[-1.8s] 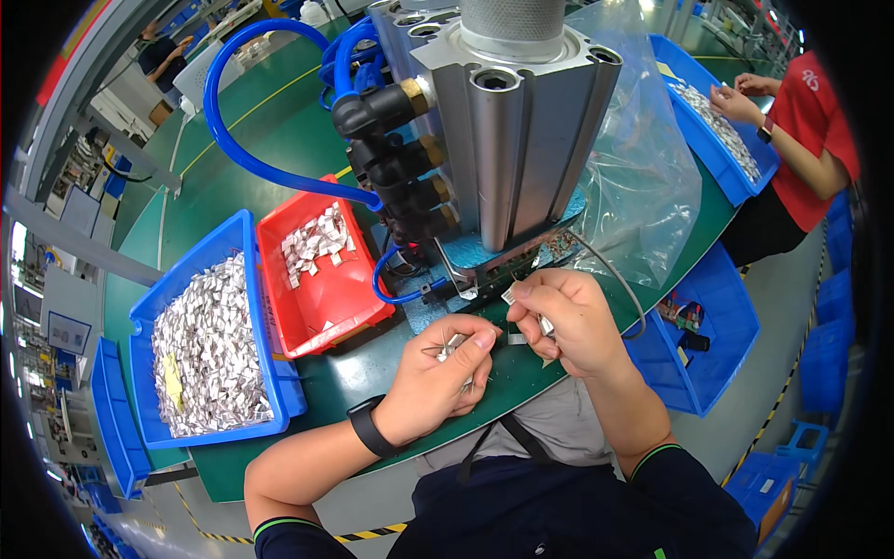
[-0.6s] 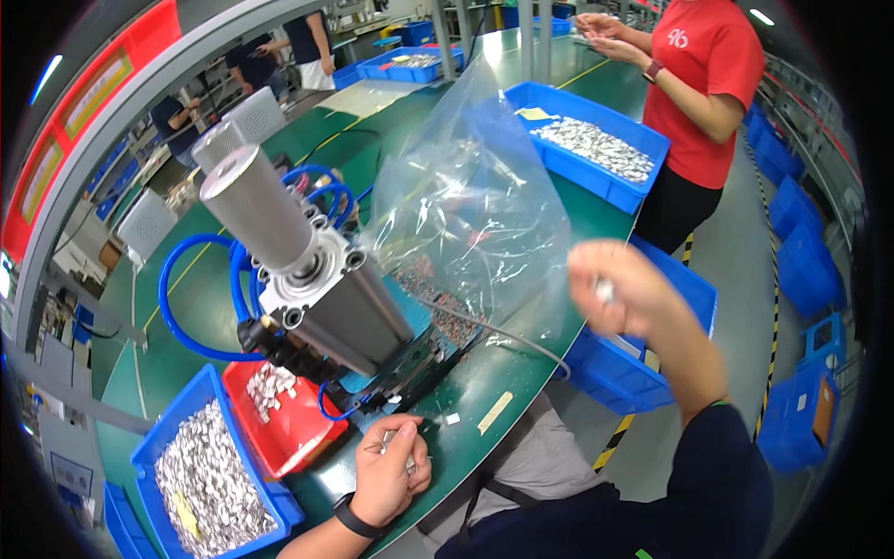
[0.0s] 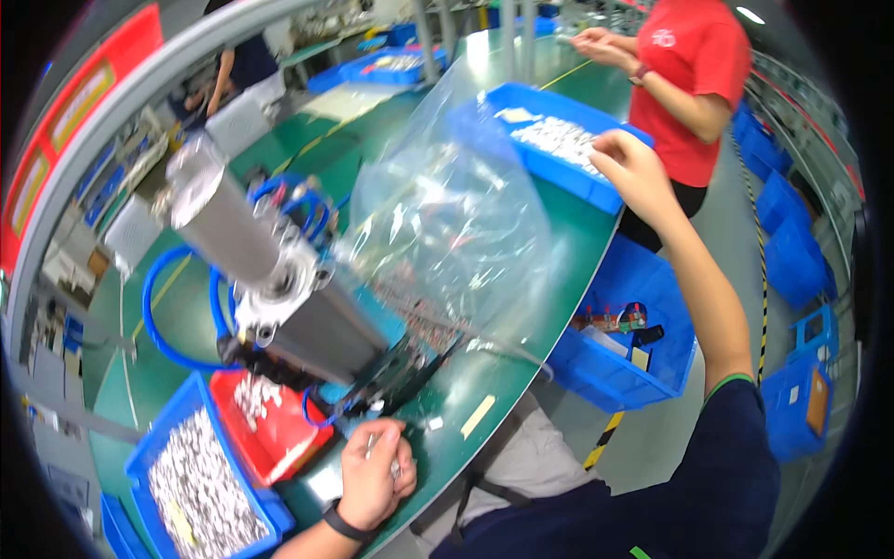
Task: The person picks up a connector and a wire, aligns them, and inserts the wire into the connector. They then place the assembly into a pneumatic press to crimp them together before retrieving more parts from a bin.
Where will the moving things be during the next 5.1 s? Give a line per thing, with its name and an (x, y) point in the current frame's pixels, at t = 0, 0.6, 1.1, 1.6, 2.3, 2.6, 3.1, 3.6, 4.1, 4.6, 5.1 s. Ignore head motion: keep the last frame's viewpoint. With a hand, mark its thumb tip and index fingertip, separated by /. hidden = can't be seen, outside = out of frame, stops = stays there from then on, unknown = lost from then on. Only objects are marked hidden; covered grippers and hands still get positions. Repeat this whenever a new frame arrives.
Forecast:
handful of white wired connectors: (383, 454) (383, 447) (385, 440) (389, 426) (390, 433) (389, 432) (392, 432) (389, 434) (405, 440) (388, 435) (393, 438)
white wired connector: (434, 423) (430, 421) (425, 419) (424, 414) (414, 385) (415, 384) (423, 404) (420, 415) hidden hidden hidden
white wired connector: hidden hidden hidden hidden hidden hidden hidden hidden (410, 431) (429, 410) (428, 425)
left hand: (388, 430)/(397, 427) (401, 428)/(410, 424) (409, 425)/(417, 417) (411, 408)/(419, 408) (411, 415)/(420, 415) (411, 414)/(421, 414) (412, 415)/(419, 414) (408, 415)/(419, 409) (436, 427)/(425, 391) (411, 416)/(420, 414) (412, 416)/(421, 420)
right hand: (596, 155)/(598, 152) (448, 422)/(453, 410) (441, 417)/(439, 409) (435, 416)/(437, 413) (421, 376)/(437, 386) (421, 375)/(438, 385) (430, 395)/(434, 401) (428, 408)/(432, 410) (419, 431)/(416, 419) (437, 407)/(437, 410) (436, 426)/(446, 417)

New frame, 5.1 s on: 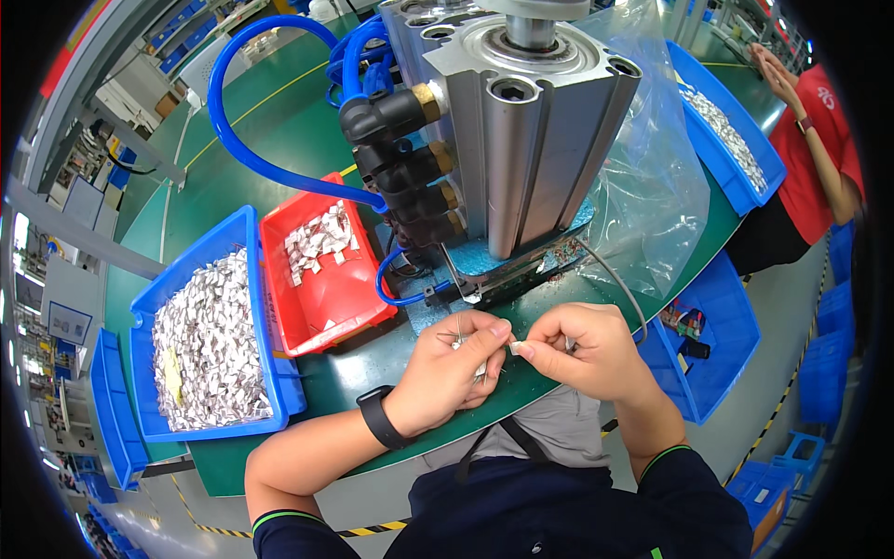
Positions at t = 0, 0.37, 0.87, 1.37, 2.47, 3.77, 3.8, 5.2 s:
white wired connector: (515, 347) (531, 343) (526, 293) (526, 293) (512, 338) hidden hidden hidden
white wired connector: hidden hidden hidden hidden hidden (521, 348) (521, 348) (516, 308)
right hand: (525, 350)/(537, 344) (538, 334)/(546, 336) (537, 279)/(549, 295) (537, 279)/(548, 295) (521, 334)/(521, 338) (520, 328)/(518, 320) (519, 330)/(518, 321) (525, 306)/(530, 328)

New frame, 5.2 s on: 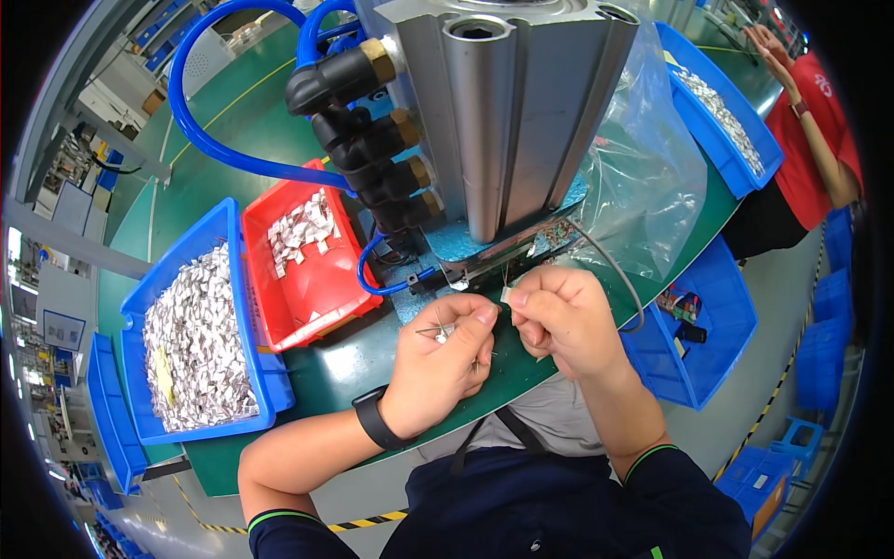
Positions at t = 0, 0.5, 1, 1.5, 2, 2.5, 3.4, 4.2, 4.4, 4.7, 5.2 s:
handful of white wired connectors: (444, 333) (446, 332) (446, 326) (449, 334) (447, 331) (448, 334) (450, 341) (463, 346) (470, 349) (457, 344) (445, 336)
white wired connector: (506, 295) (504, 312) (508, 316) (516, 322) (509, 283) (508, 281) (513, 342) hidden hidden hidden hidden
white wired connector: hidden hidden hidden hidden hidden hidden hidden hidden hidden (505, 340) (505, 318)
right hand: (515, 292)/(521, 316) (511, 304)/(524, 320) (514, 326)/(527, 329) (524, 322)/(536, 334) (517, 274)/(531, 294) (516, 272)/(530, 295) (520, 343)/(525, 349) (532, 314)/(521, 313) (498, 332)/(496, 330) (526, 305)/(524, 309) (520, 317)/(514, 318)

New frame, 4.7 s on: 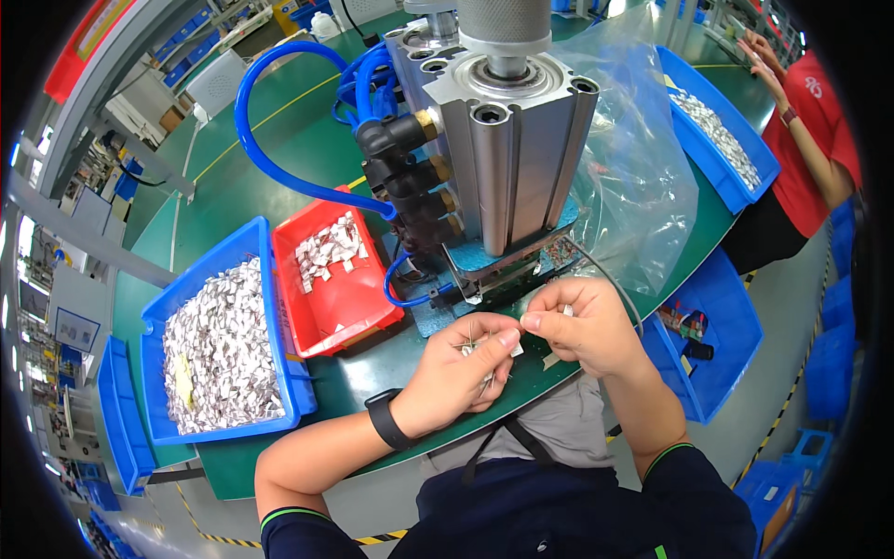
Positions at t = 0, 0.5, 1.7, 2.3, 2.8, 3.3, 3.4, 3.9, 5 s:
handful of white wired connectors: (472, 352) (461, 345) (463, 344) (462, 344) (461, 345) (479, 358) (480, 356) (459, 344) (458, 341)
white wired connector: (515, 348) (515, 329) (515, 298) (511, 330) (511, 329) hidden hidden hidden hidden
white wired connector: hidden hidden hidden hidden hidden hidden (483, 350) (509, 319) (512, 302)
left hand: (513, 340)/(518, 331) (497, 330)/(504, 330) (496, 320)/(508, 328) (499, 324)/(509, 321) (496, 325)/(507, 314) (523, 353)/(520, 315) (526, 351)/(523, 318) (493, 323)/(506, 322) (494, 322)/(503, 321)
right hand: (533, 315)/(532, 320) (528, 327)/(523, 328) (524, 285)/(535, 301) (516, 325)/(527, 328) (522, 323)/(526, 323) (493, 348)/(482, 334) (496, 341)/(487, 329) (522, 320)/(523, 322) (523, 291)/(523, 306)

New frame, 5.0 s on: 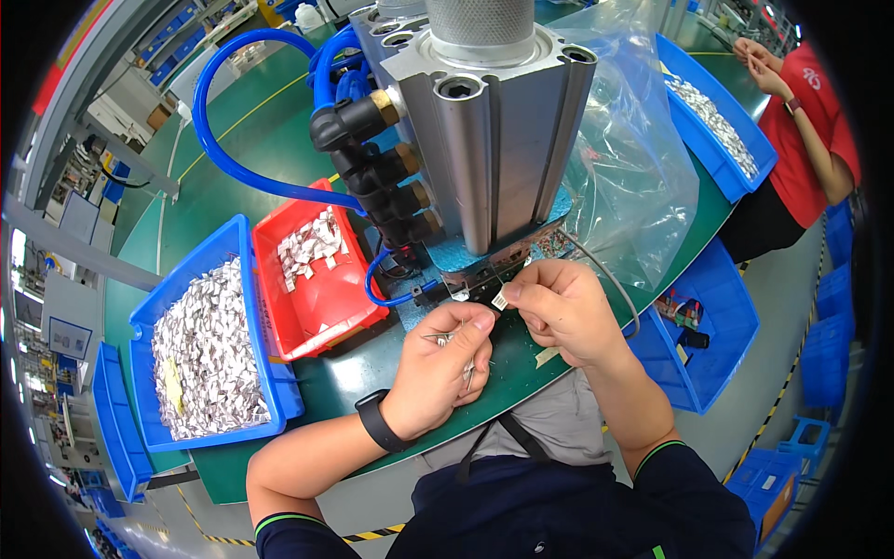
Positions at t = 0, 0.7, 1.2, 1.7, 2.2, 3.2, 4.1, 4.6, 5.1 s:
handful of white wired connectors: (444, 341) (453, 342) (472, 358) (457, 350) (443, 346) (443, 341) (454, 346) (475, 363) (464, 348)
white wired connector: hidden hidden hidden (502, 327) (497, 325) (493, 296) (515, 326) hidden hidden
white wired connector: hidden hidden hidden hidden hidden hidden hidden (472, 358) (501, 327)
left hand: (482, 320)/(492, 318) (495, 332)/(494, 324) (516, 354)/(500, 306) (493, 329)/(501, 332) (479, 325)/(489, 326) (478, 319)/(486, 319) (495, 332)/(492, 316) (521, 363)/(501, 294) (503, 343)/(501, 322)
right hand: (512, 287)/(512, 302) (506, 311)/(509, 313) (488, 347)/(487, 340) (511, 301)/(508, 307) (515, 313)/(519, 319) (509, 286)/(514, 304) (519, 300)/(519, 305) (490, 363)/(492, 349) (511, 321)/(507, 325)

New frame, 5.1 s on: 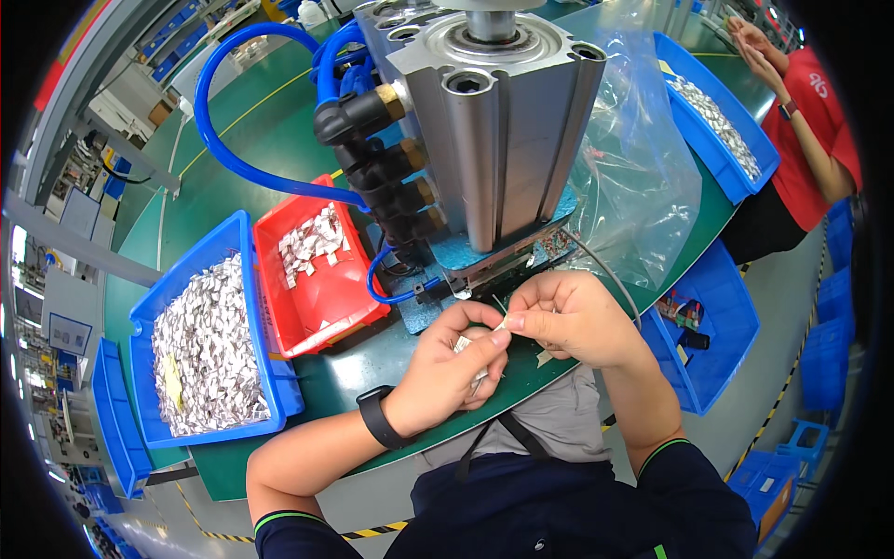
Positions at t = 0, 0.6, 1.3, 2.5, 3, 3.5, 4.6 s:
white wired connector: (503, 326) (499, 298) (499, 310) hidden hidden hidden hidden
white wired connector: hidden hidden hidden (497, 328) (507, 332) (505, 337) (500, 296)
left hand: (505, 342)/(503, 320) (485, 322)/(490, 325) (486, 322)/(492, 323) (517, 363)/(507, 311) (489, 325)/(498, 323) stops
right hand: (513, 320)/(509, 324) (513, 285)/(516, 300) (512, 297)/(515, 308) (507, 338)/(510, 334) (510, 342)/(505, 339) (515, 329)/(509, 343) (514, 286)/(514, 308)

